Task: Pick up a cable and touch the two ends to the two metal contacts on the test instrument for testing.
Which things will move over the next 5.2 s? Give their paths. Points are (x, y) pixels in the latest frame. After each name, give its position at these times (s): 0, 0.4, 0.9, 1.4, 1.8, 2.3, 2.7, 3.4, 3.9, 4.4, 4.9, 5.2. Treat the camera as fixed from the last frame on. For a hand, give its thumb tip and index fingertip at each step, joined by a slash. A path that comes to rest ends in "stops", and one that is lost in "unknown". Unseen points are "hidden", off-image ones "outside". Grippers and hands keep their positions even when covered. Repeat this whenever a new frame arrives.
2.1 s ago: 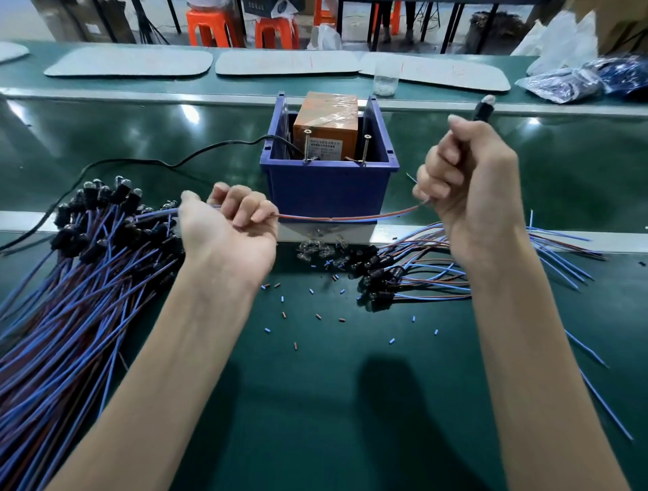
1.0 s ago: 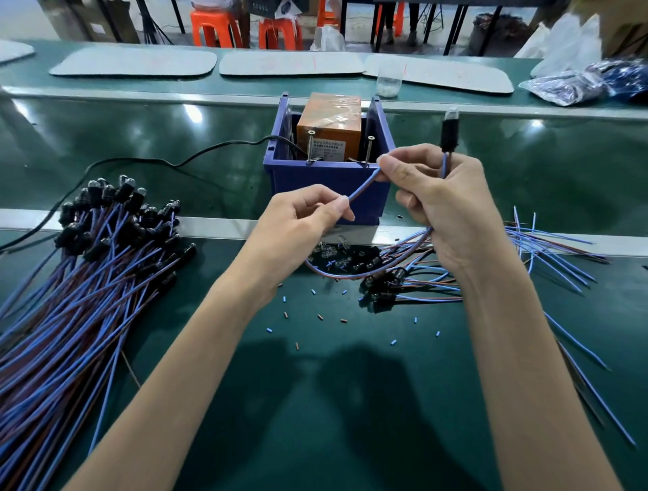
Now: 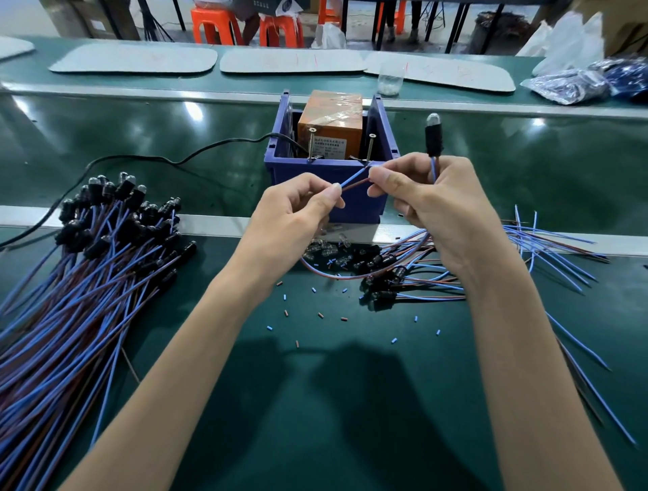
blue and brown cable with small bulb: (354, 277) (356, 281) (354, 278) (355, 275) (355, 277) (358, 278) (356, 280) (351, 279) (350, 272) (357, 260) (364, 262) (368, 269)
left hand: (334, 185)/(341, 208) (340, 190)/(344, 213) (336, 189)/(341, 212) (331, 186)/(337, 210) (331, 187)/(335, 210) (340, 199)/(341, 221) (344, 199)/(343, 222) (338, 198)/(338, 221) (327, 188)/(329, 213) (327, 171)/(337, 179) (323, 159)/(336, 141) (335, 165)/(343, 147)
right hand: (371, 169)/(372, 177) (370, 174)/(371, 183) (368, 173)/(368, 187) (382, 169)/(380, 182) (371, 190)/(371, 186) (375, 174)/(374, 184) (372, 188)/(374, 197) (369, 183)/(371, 200) (370, 196)/(369, 185) (422, 117)/(355, 149) (437, 108)/(354, 144) (357, 150)/(342, 175)

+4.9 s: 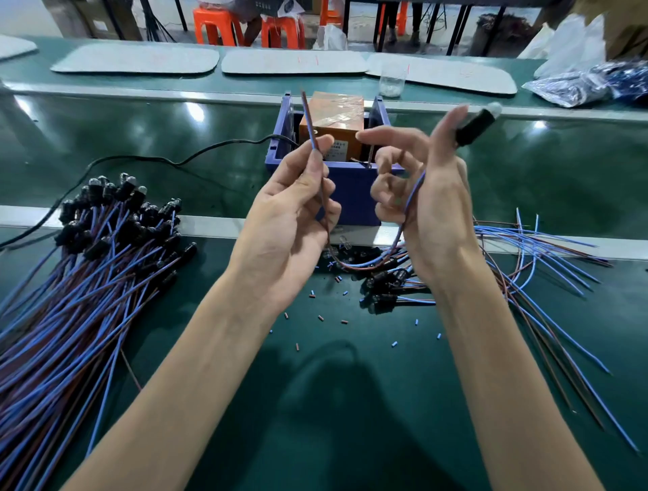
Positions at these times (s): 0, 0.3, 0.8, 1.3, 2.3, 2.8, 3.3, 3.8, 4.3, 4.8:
blue and brown cable with small bulb: (364, 265) (369, 273) (368, 285) (359, 277) (361, 265) stops
left hand: (324, 162)/(338, 144) (337, 168)/(345, 150) (333, 172)/(341, 161) (306, 186)/(302, 174) (287, 181)/(291, 175) (294, 188)/(300, 179) (291, 204)/(297, 174) (286, 196)/(283, 173) (293, 204)/(302, 184) (291, 205)/(304, 185)
right hand: (439, 112)/(356, 147) (358, 153)/(343, 177) (331, 190)/(332, 191) (392, 143)/(394, 156) (398, 179)/(392, 169) (398, 176)/(388, 168) (397, 177)/(384, 169) (394, 177)/(382, 168) (392, 175)/(382, 169) (397, 179)/(384, 170)

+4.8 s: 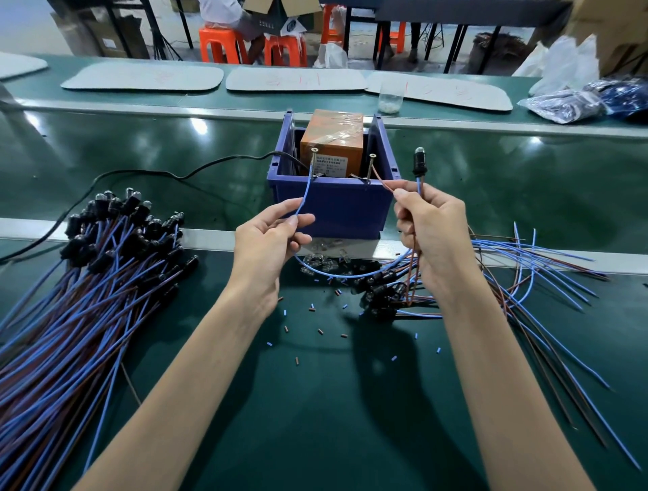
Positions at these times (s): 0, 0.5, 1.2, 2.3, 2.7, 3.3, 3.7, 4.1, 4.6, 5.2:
blue and brown cable with small bulb: (362, 275) (364, 276) (366, 274) (364, 280) (365, 297) (354, 209) (545, 148) (519, 266) (508, 283) (508, 283)
left hand: (292, 220)/(304, 201) (293, 220)/(303, 200) (293, 221)/(306, 201) (298, 223)/(310, 203) (319, 219)/(335, 212) (282, 185)/(297, 196) (279, 185)/(293, 190) (278, 193)/(295, 195) (230, 261)/(218, 237) (219, 272)/(199, 261)
right hand: (396, 194)/(383, 186) (402, 198)/(387, 188) (402, 196)/(386, 186) (397, 197)/(382, 190) (381, 190)/(360, 193) (446, 147)/(426, 142) (457, 186)/(447, 163) (418, 279)/(411, 257) (406, 258)/(406, 233) (383, 269)/(378, 241)

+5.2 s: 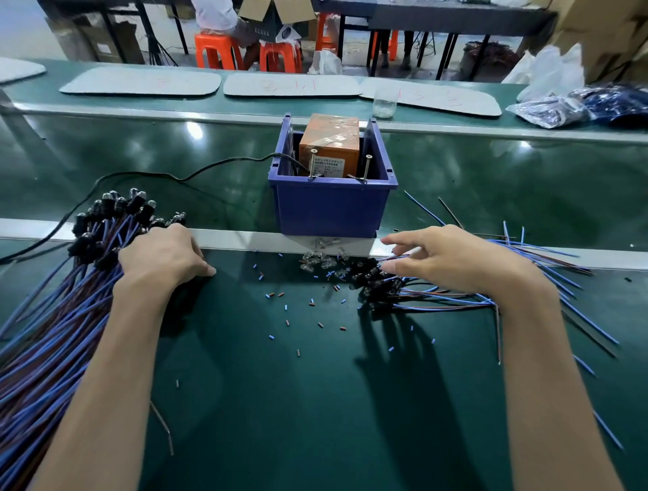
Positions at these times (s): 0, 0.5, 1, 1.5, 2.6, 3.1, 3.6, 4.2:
blue and brown cable with small bulb: (109, 319) (104, 323) (79, 270) (223, 246) (355, 278) (358, 310) (353, 305) (352, 303)
left hand: (219, 269)/(200, 259) (213, 266)/(196, 256) (202, 138)/(166, 123) (341, 216)/(341, 186) (267, 176)/(302, 205) (345, 211)/(364, 236) (346, 220)/(355, 258) (348, 220)/(366, 251)
right hand: (378, 262)/(373, 237) (353, 260)/(345, 231) (319, 230)/(305, 216) (341, 187)/(322, 169) (426, 151)/(404, 172) (348, 200)/(338, 204) (376, 190)/(382, 190) (368, 191)/(377, 196)

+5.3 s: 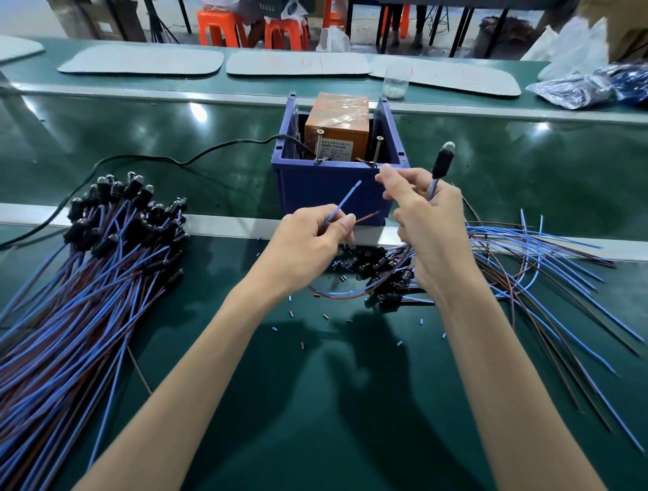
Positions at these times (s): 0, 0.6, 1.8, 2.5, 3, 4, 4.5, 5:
blue and brown cable with small bulb: (354, 295) (354, 297) (347, 291) (331, 264) (354, 299) (346, 306) (370, 286) (365, 280)
left hand: (352, 214)/(350, 244) (354, 215)/(350, 236) (326, 192)/(324, 217) (261, 157)/(270, 179) (331, 185)/(356, 187) (304, 173)/(303, 179) (312, 197)/(315, 171) (297, 180)/(302, 162)
right hand: (382, 168)/(377, 182) (358, 188)/(362, 200) (356, 198)/(356, 213) (358, 198)/(357, 213) (391, 160)/(352, 177) (353, 180)/(346, 190) (397, 188)/(393, 175) (400, 186)/(396, 168)

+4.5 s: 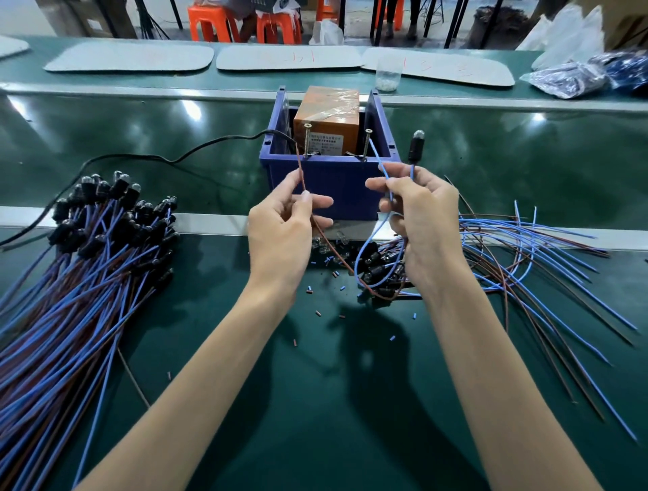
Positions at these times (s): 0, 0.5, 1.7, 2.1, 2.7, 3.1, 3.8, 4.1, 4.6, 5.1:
blue and brown cable with small bulb: (362, 281) (357, 275) (369, 270) (371, 270) (368, 274) (368, 277) (352, 286) (347, 199) (599, 102) (512, 196)
left hand: (301, 193)/(304, 166) (286, 176)/(291, 157) (274, 179)/(292, 161) (275, 179)/(293, 161) (281, 179)/(299, 160) (289, 179)/(305, 162) (303, 166)/(334, 174) (277, 147)/(335, 170) (302, 162)/(332, 169) (313, 180)/(340, 188)
right hand: (388, 181)/(382, 169) (391, 180)/(386, 161) (389, 176)/(381, 168) (387, 177)/(381, 166) (382, 177)/(371, 169) (380, 179)/(365, 168) (401, 145)/(360, 172) (453, 133)/(417, 141) (529, 125)/(538, 75) (395, 245)/(389, 240)

